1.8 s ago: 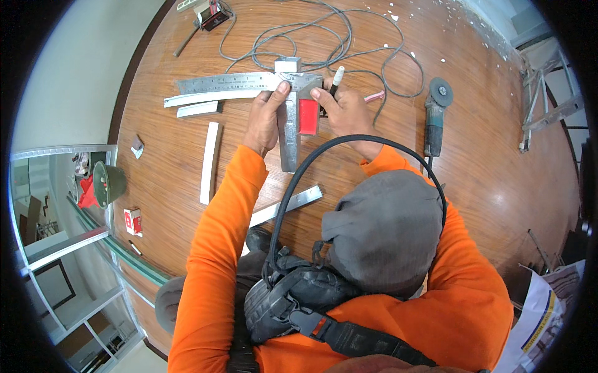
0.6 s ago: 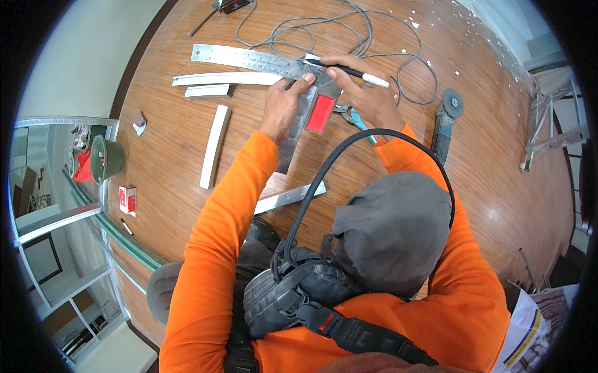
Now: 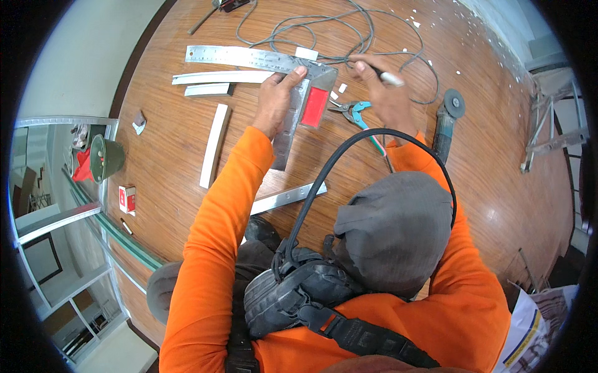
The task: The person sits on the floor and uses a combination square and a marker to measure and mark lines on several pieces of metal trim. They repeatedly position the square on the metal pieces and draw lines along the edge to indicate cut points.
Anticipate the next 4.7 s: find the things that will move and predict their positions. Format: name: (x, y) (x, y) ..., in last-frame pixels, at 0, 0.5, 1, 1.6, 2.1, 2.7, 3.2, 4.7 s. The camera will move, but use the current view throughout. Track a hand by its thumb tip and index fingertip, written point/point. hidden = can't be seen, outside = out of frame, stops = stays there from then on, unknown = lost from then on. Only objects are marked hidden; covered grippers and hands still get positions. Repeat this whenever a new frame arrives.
steel square with red handle: (276, 62) (289, 63) (288, 71) (285, 75) (285, 74) (281, 70) (276, 67) (286, 71)
black and white marker: (381, 75) (369, 91) (358, 95) (356, 96) (358, 96) (364, 77) (348, 76) (363, 97)
short silver metal trim piece: (292, 112) (302, 107) (304, 111) (304, 114) (305, 113) (299, 118) (295, 116) (305, 114)
left hand: (302, 70)/(301, 75) (318, 81)/(311, 69) (305, 77)/(311, 82) (304, 84)/(308, 81) (305, 84)/(310, 81) (308, 82)/(311, 86) (305, 82)/(308, 84) (319, 88)/(312, 76)
right hand: (357, 67)/(350, 64) (341, 83)/(340, 83) (331, 89)/(331, 87) (332, 92)/(331, 87) (334, 92)/(331, 89) (341, 67)/(336, 55) (332, 77)/(328, 65) (341, 90)/(337, 95)

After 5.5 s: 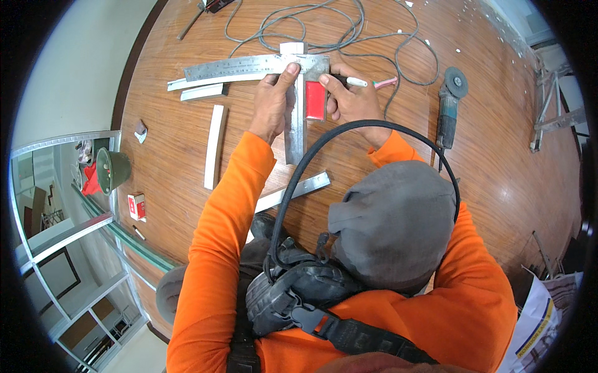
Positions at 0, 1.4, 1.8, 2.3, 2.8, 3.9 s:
steel square with red handle: (271, 64) (259, 54) (317, 41) (351, 54) (291, 79) (281, 77)
black and white marker: (348, 80) (377, 60) (380, 77) (400, 96) (365, 111) (355, 99)
short silver metal trim piece: (296, 105) (282, 106) (275, 106) (267, 132) (292, 118) (304, 114)
left hand: (293, 64)/(298, 66) (293, 61)/(292, 65) (254, 79)/(254, 79) (268, 136)/(256, 113) (307, 118)/(285, 96) (309, 84)/(311, 91)
right hand: (322, 74)/(319, 79) (353, 57)/(344, 53) (353, 65)/(349, 69) (379, 76)/(372, 75) (340, 103)/(337, 109) (334, 89)/(328, 93)

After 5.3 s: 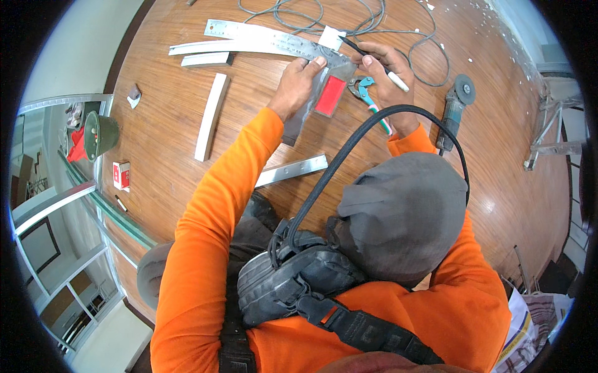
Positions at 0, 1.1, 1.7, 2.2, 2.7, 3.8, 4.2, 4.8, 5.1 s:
steel square with red handle: (294, 46) (298, 41) (299, 43) (300, 40) (299, 40) (293, 32) (289, 31) (308, 35) (303, 50)
black and white marker: (379, 66) (374, 88) (373, 88) (375, 88) (373, 88) (368, 45) (386, 52) (386, 68) (375, 74)
short silver metal trim piece: (311, 91) (321, 86) (320, 86) (321, 85) (320, 83) (314, 82) (308, 79) (318, 81) (312, 85)
left hand: (320, 59)/(323, 72) (327, 51)/(328, 69) (324, 53)/(328, 67) (328, 52)/(327, 68) (326, 50)/(326, 68) (326, 50)/(322, 61) (319, 47)/(318, 55) (332, 61)/(324, 50) (333, 70)/(327, 58)
right hand: (367, 57)/(360, 47) (350, 74)/(347, 71) (351, 73)/(346, 71) (352, 72)/(348, 69) (350, 73)/(347, 71) (355, 44)/(349, 31) (371, 52)/(365, 43) (365, 62)/(364, 62) (353, 69)/(355, 69)

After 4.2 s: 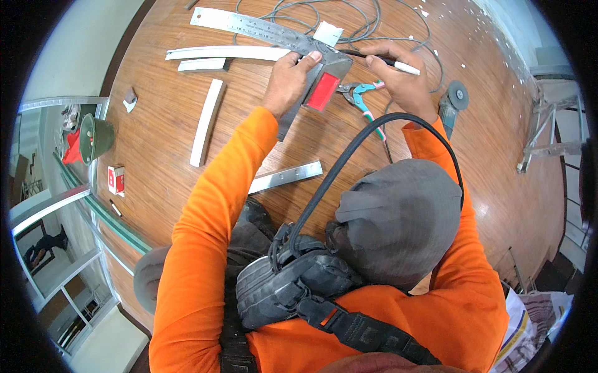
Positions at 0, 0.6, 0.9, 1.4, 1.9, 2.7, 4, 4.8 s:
steel square with red handle: (288, 38) (306, 43) (301, 57) stops
black and white marker: (383, 61) (382, 75) (371, 81) (364, 77) (370, 79) (366, 76) (377, 88) (365, 86)
short silver metal trim piece: (306, 86) (315, 88) (310, 92) (312, 90) (313, 93) (309, 92) (318, 88) (313, 90)
left hand: (317, 54)/(315, 62) (330, 68)/(322, 57) (330, 78)/(324, 65) (321, 65)/(324, 66) (324, 66)/(326, 66) (320, 65)/(321, 67) (326, 67)/(324, 67) (320, 61)/(326, 65)
right hand: (368, 60)/(363, 51) (362, 70)/(360, 70) (350, 77)/(352, 76) (344, 75)/(346, 73) (347, 73)/(347, 72) (351, 68)/(346, 67) (359, 77)/(353, 79) (346, 79)/(344, 82)

